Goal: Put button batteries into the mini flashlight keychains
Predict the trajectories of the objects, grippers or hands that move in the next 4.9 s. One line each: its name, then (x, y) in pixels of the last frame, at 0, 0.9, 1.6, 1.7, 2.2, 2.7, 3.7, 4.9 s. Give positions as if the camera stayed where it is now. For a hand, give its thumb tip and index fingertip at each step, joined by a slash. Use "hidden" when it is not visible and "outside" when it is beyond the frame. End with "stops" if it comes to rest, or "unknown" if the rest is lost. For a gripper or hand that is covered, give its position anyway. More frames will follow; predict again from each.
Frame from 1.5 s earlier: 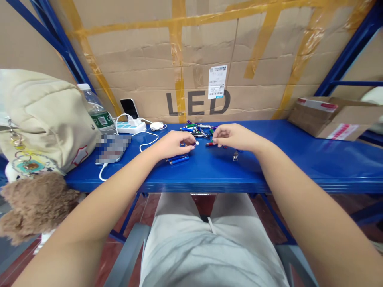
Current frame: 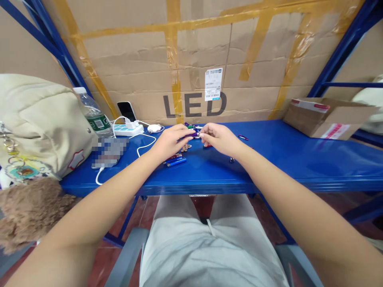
purple mini flashlight: (193, 135) (197, 136) (196, 135) (196, 134) (186, 135) (190, 136) (179, 132) (186, 137)
left hand: (192, 137)/(197, 133) (194, 141)/(199, 139) (194, 143)/(199, 140) (194, 144)/(200, 141) (191, 137)/(192, 132) (193, 140)/(194, 136) (185, 128)/(190, 128) (196, 137)/(190, 144)
right hand: (199, 135)/(202, 137) (198, 135)/(203, 139) (196, 127)/(203, 141) (196, 129)/(204, 142) (197, 135)/(197, 140) (197, 135)/(202, 146) (210, 131)/(210, 133) (198, 143)/(198, 140)

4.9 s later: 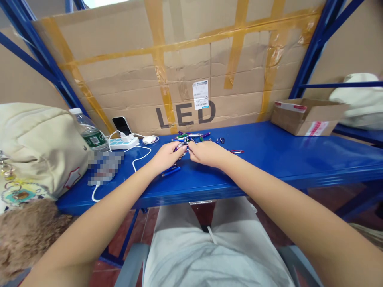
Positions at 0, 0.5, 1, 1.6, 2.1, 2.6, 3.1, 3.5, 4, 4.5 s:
purple mini flashlight: (179, 147) (184, 144) (190, 133) hidden hidden hidden hidden hidden hidden hidden
black mini flashlight: hidden hidden hidden hidden hidden hidden (164, 166) (166, 163) (186, 149) (185, 150)
button battery: hidden hidden hidden hidden hidden hidden (197, 158) (195, 158) (191, 148) (191, 148)
left hand: (187, 146)/(183, 154) (186, 147)/(187, 152) (190, 131)/(189, 135) (202, 135)/(204, 136) (205, 143)/(207, 142) (189, 157)/(194, 159) (171, 161)/(170, 162) (170, 161)/(170, 161) (188, 155)/(187, 154) (186, 154)/(185, 152)
right hand: (191, 151)/(191, 148) (190, 147)/(191, 149) (225, 124)/(224, 128) (221, 149)/(220, 150) (223, 152)/(223, 154) (201, 160)/(199, 160) (199, 158)/(198, 157) (196, 158)/(196, 159) (193, 148)/(191, 147) (193, 150)/(190, 147)

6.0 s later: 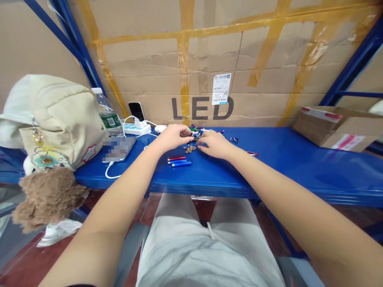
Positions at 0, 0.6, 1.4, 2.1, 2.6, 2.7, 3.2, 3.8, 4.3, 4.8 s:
button battery: hidden (201, 151) (202, 152) (203, 152) (201, 137) (200, 138) (198, 138) hidden hidden hidden
button battery: hidden hidden hidden hidden hidden hidden hidden (200, 149) (199, 150) (203, 135)
left hand: (192, 138)/(191, 138) (192, 139)/(191, 138) (194, 142)/(193, 141) (194, 144)/(193, 142) (196, 146)/(195, 145) (197, 146)/(196, 145) (196, 144)/(196, 144) (192, 136)/(191, 135) (193, 140)/(192, 139) (197, 144)/(197, 142)
right hand: (200, 144)/(197, 146) (202, 149)/(202, 151) (201, 152)/(201, 152) (205, 151)/(203, 154) (202, 138)/(202, 140) (201, 139)/(201, 141) (205, 138)/(199, 139) (202, 149)/(198, 149) (202, 149)/(199, 150) (203, 135)/(200, 136)

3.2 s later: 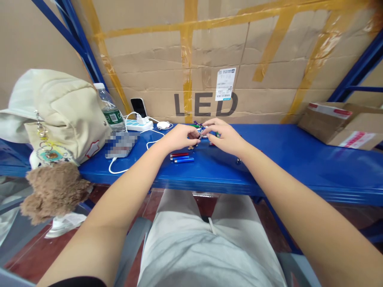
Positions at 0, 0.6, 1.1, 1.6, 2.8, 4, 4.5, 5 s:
button battery: hidden (202, 146) (202, 147) (206, 131) hidden hidden hidden hidden
left hand: (199, 141)/(198, 141) (195, 132)/(194, 132) (196, 137)/(195, 136) (199, 140)/(200, 138) (198, 142)/(199, 142) (203, 143)/(203, 142) (203, 141)/(203, 139) (203, 140)/(202, 137)
right hand: (208, 135)/(202, 136) (205, 145)/(200, 146) (204, 146)/(202, 147) (206, 132)/(203, 132) (230, 138)/(221, 137) (205, 137)/(208, 132) (208, 136)/(209, 132) (207, 136)/(210, 135)

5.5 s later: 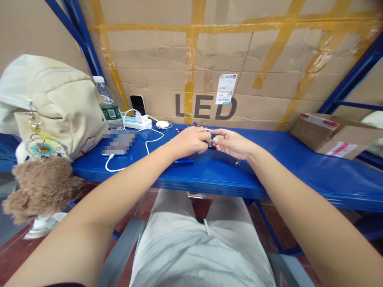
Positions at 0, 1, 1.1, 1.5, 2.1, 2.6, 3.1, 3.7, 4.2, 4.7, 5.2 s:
black mini flashlight: (210, 142) (208, 138) (208, 138) (207, 140) (206, 140) (210, 135) (205, 134) (208, 134) (210, 134) (207, 134) (210, 134)
left hand: (210, 146)/(205, 152) (206, 138)/(209, 140) (207, 139)/(211, 138) (206, 141)/(207, 144) (206, 137)/(201, 148) (210, 137)/(213, 136) (207, 135)/(210, 134) (208, 133)/(210, 135) (210, 134)/(211, 139) (210, 131)/(209, 139) (211, 137)/(213, 137)
right hand: (211, 142)/(209, 133) (208, 139)/(212, 132) (209, 138)/(214, 132) (209, 141)/(212, 134) (208, 142)/(213, 137) (213, 134)/(216, 134) (209, 133)/(213, 137) (211, 134)/(211, 134) (212, 132)/(220, 137) (222, 125)/(225, 133) (212, 131)/(216, 143)

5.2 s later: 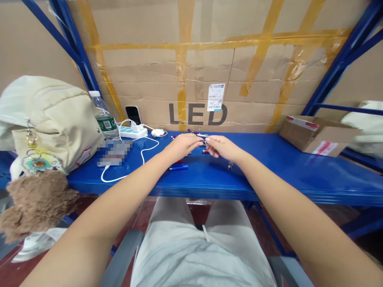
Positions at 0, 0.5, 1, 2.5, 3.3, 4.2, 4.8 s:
black mini flashlight: (202, 141) (194, 140) (190, 137) (197, 142) (199, 141) (179, 139) hidden
black flashlight end cap with keychain clasp: hidden (227, 145) (203, 142) (204, 144) (203, 142) hidden hidden
left hand: (203, 144)/(205, 144) (199, 140)/(202, 139) (198, 137)/(196, 143) (201, 146)/(201, 152) (201, 144)/(199, 149) (182, 143)/(181, 141) (181, 151)/(177, 152)
right hand: (203, 139)/(208, 149) (228, 146)/(231, 148) (205, 144)/(207, 143) (205, 143)/(207, 146) (203, 144)/(204, 147) (208, 142)/(214, 151) (206, 147)/(208, 150)

